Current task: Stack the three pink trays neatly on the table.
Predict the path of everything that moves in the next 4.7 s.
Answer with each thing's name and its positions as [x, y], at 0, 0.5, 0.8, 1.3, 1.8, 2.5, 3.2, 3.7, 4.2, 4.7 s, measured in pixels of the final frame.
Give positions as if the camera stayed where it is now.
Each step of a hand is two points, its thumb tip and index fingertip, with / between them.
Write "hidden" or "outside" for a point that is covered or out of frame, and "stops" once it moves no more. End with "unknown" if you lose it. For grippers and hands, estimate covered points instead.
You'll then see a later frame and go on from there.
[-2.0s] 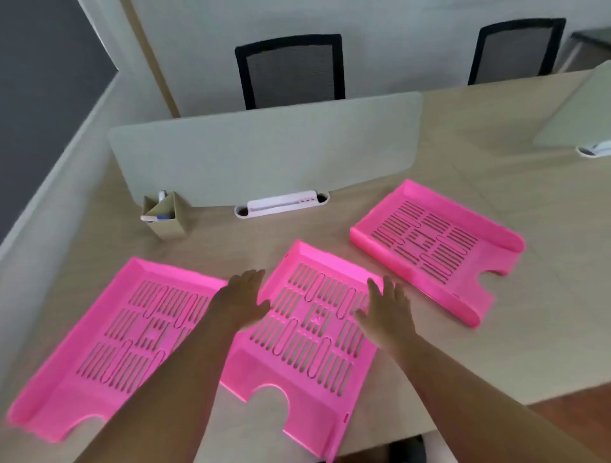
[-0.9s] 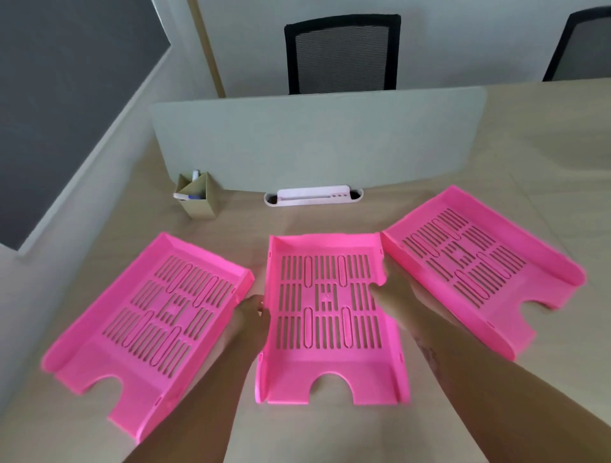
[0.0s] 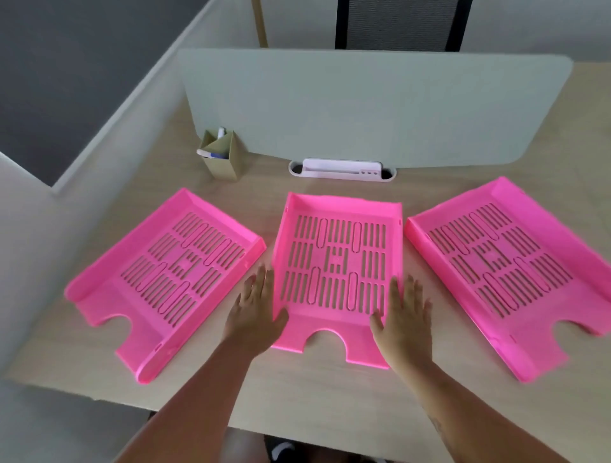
pink plastic tray: [174, 275] [174, 275] [167, 276] [177, 249] [314, 258] [336, 260] [319, 247] [311, 240] [321, 232] [325, 231]
left hand: [285, 303]/[266, 264] [150, 264]/[137, 232] [118, 266]/[110, 244] [103, 233]/[110, 234] [239, 249]/[239, 255] [268, 281]/[276, 279] [249, 279]/[258, 281] [242, 289]/[250, 283] [256, 275]/[259, 267] [345, 223]/[331, 199]
right hand: [377, 310]/[398, 277] [232, 283]/[249, 253] [208, 296]/[224, 281] [236, 253]/[251, 223] [385, 244]/[377, 235] [400, 288]/[400, 267] [376, 280]/[371, 280] [368, 304]/[372, 288] [375, 295]/[382, 284] [501, 245]/[517, 232]

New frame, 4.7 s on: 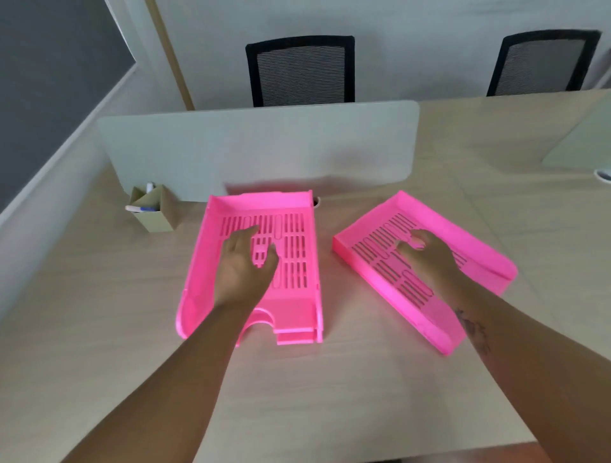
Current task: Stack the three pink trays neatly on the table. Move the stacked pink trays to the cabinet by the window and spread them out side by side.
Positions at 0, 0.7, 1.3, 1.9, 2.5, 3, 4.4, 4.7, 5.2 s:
pink plastic tray: [294, 339] [294, 339] [294, 339] [294, 339] [294, 339] [294, 339] [245, 281] [167, 352] hidden
pink plastic tray: [260, 260] [260, 260] [260, 260] [260, 260] [260, 260] [260, 260] [238, 253] [140, 304] hidden
pink plastic tray: [418, 265] [402, 268] [361, 208] [244, 230] [255, 241] [259, 240] [222, 176] [69, 201] hidden
left hand: [270, 248]/[255, 230] [422, 314]/[401, 301] [327, 236]/[336, 226] [174, 257]/[184, 242] [191, 285]/[190, 274] [187, 301]/[188, 290] [135, 239]/[161, 246] outside unknown
right hand: [398, 243]/[409, 231] [497, 273]/[493, 254] [470, 235]/[468, 225] [307, 266]/[310, 249] [313, 284]/[318, 262] [314, 289]/[318, 266] [294, 213]/[289, 217] [220, 227]/[212, 231] unknown

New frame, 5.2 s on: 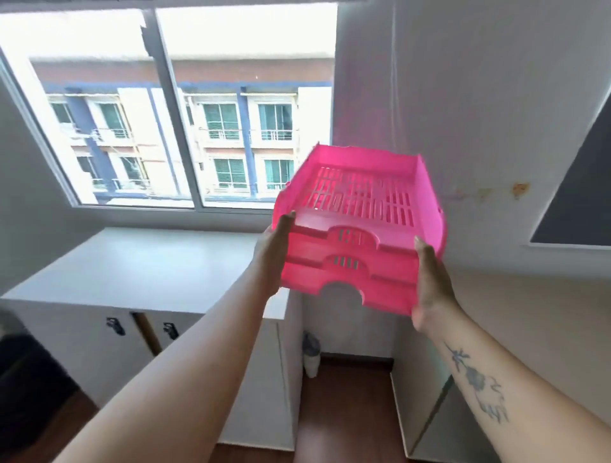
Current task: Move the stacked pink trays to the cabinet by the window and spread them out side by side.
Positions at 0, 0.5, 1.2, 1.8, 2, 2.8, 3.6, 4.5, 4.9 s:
pink plastic tray: [346, 279] [187, 281] [183, 292] [169, 299] [169, 299] [169, 299] [169, 299] [169, 299] [183, 261]
pink plastic tray: [349, 252] [182, 259] [175, 269] [179, 256] [179, 256] [179, 256] [179, 256] [206, 231] [265, 242]
pink plastic tray: [359, 199] [183, 215] [171, 225] [162, 220] [133, 211] [92, 250] [97, 255] stops
left hand: [295, 212]/[301, 223] [119, 233]/[133, 242] [113, 238]/[124, 245] [98, 224]/[109, 226] [62, 214]/[75, 209] [29, 252]/[37, 250] [60, 213]/[66, 215] [150, 239]/[160, 233] [192, 245]/[203, 256]
right hand: [416, 236]/[405, 238] [210, 232]/[215, 235] [185, 234]/[204, 235] [196, 221]/[187, 216] [156, 208]/[152, 202] [99, 256]/[110, 246] [122, 213]/[137, 204] [244, 239]/[242, 234] [305, 246]/[300, 241]

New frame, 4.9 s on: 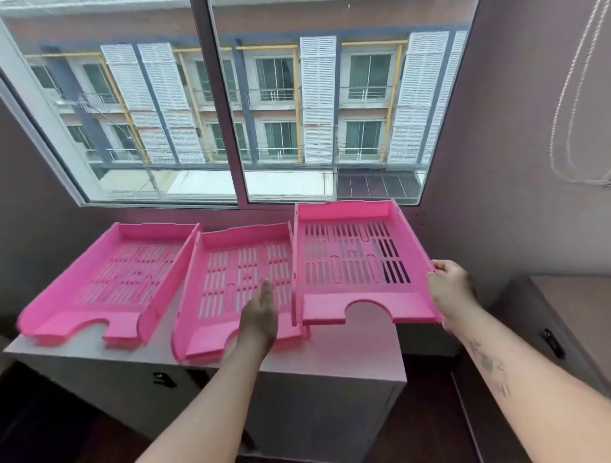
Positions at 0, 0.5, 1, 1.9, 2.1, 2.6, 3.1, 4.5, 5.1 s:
pink plastic tray: [243, 286] [244, 284] [243, 281] [233, 268] [232, 265] [227, 266] stops
pink plastic tray: [355, 260] [355, 274] [348, 285] [336, 276] [336, 274] [335, 273] [335, 273] [321, 268] [315, 267]
pink plastic tray: [124, 279] [124, 279] [124, 279] [124, 279] [124, 279] [124, 279] [124, 279] [125, 262] [127, 260]
left hand: [270, 280]/[278, 287] [275, 330]/[259, 312] [267, 325]/[251, 312] [260, 317]/[246, 295] [258, 314]/[246, 293] [201, 296]/[189, 270] [179, 284]/[167, 272] [171, 291]/[169, 267] [171, 278]/[175, 254]
right hand: [435, 275]/[424, 266] [429, 292]/[419, 282] [410, 301]/[417, 288] [312, 316]/[320, 293] [311, 311]/[318, 288] [282, 279]/[303, 266] [264, 292]/[284, 262] [278, 291]/[286, 258] [285, 288]/[286, 252]

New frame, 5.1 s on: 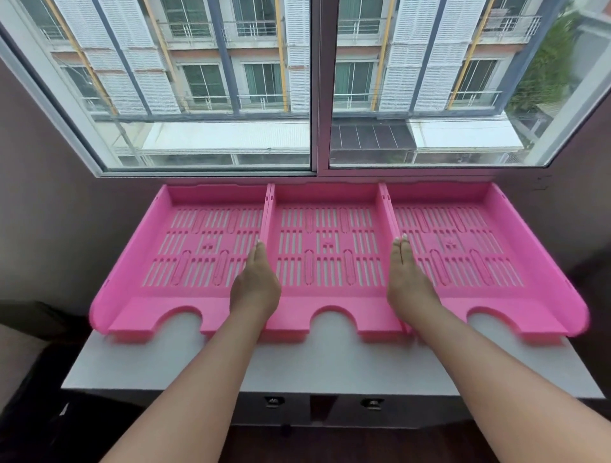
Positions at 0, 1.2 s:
left hand: [259, 274]/[255, 241] [291, 303]/[282, 266]
right hand: [410, 281]/[403, 235] [380, 303]/[392, 258]

